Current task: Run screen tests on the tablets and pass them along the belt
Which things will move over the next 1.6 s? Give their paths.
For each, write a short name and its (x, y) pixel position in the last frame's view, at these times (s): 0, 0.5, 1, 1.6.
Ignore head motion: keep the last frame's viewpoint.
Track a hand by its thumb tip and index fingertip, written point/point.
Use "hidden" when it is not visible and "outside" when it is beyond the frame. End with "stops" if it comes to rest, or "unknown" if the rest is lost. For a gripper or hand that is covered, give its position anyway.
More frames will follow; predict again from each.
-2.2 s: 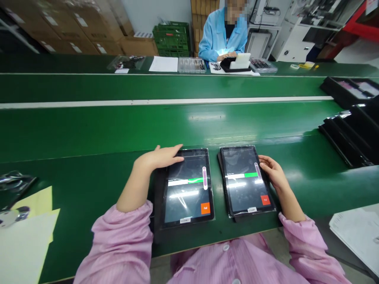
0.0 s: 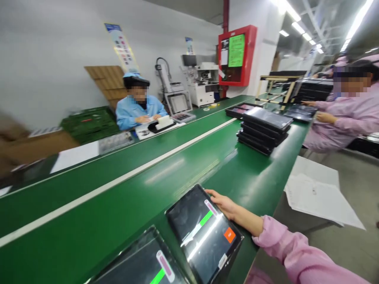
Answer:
right hand: (209, 200)/(203, 192) (209, 203)/(204, 196) (216, 193)/(211, 182) (212, 221)/(201, 225)

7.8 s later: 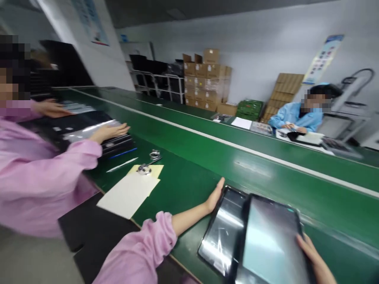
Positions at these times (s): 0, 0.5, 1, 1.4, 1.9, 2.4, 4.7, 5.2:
black tablet with test screen: hidden (244, 241) (268, 216) (257, 202) (264, 210) (267, 218) hidden (262, 199)
left hand: (220, 186)/(228, 180) (228, 200)/(234, 192) (255, 172)/(259, 174) (249, 161)/(254, 171) (244, 161)/(254, 174) (246, 164)/(255, 179) unknown

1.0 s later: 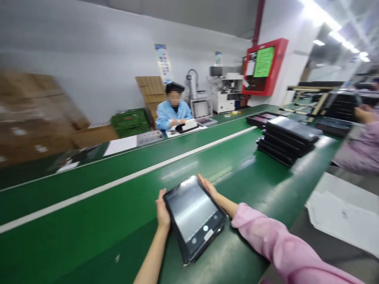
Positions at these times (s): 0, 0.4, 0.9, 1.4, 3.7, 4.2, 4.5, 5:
black tablet with test screen: (194, 215) (178, 217) (188, 214) (194, 217) hidden (185, 204) (192, 207) (192, 218)
left hand: (154, 196)/(166, 189) (140, 192)/(160, 189) (137, 195)/(161, 193) (145, 193)/(167, 195) unknown

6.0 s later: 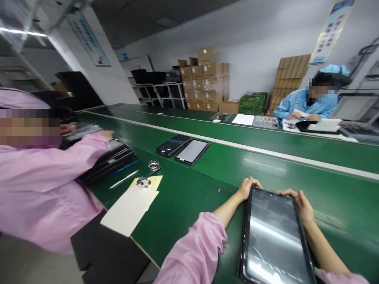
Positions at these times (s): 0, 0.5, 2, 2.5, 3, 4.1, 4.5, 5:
right hand: (297, 188)/(282, 195) (302, 184)/(283, 193) (313, 216)/(298, 220) (292, 220)/(280, 222) (289, 218)/(279, 221) (277, 228)/(269, 227) (258, 215)/(255, 202) (290, 201)/(280, 196)

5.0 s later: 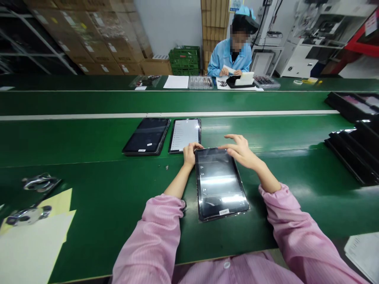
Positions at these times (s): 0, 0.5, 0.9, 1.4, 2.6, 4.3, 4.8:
black tablet with test screen: (220, 182) (217, 187) (211, 182) (216, 183) (218, 184) hidden (335, 164)
left hand: (190, 140)/(202, 149) (191, 160)/(192, 149) (194, 161)/(190, 150) (204, 188)/(191, 166) (211, 192)/(216, 153) (292, 151)/(294, 147) (210, 138)/(204, 132)
right hand: (224, 151)/(219, 150) (233, 155)/(230, 151) (232, 153)/(231, 153) stops

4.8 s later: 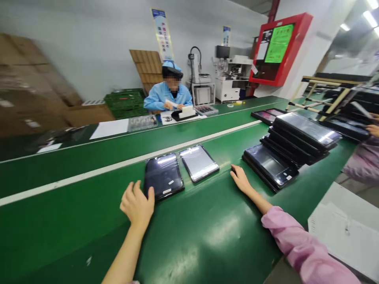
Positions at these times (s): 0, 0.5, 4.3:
tablet with white menu screen: (199, 163) hidden (194, 230)
left hand: (155, 186)/(149, 181) (156, 177)/(163, 181) outside

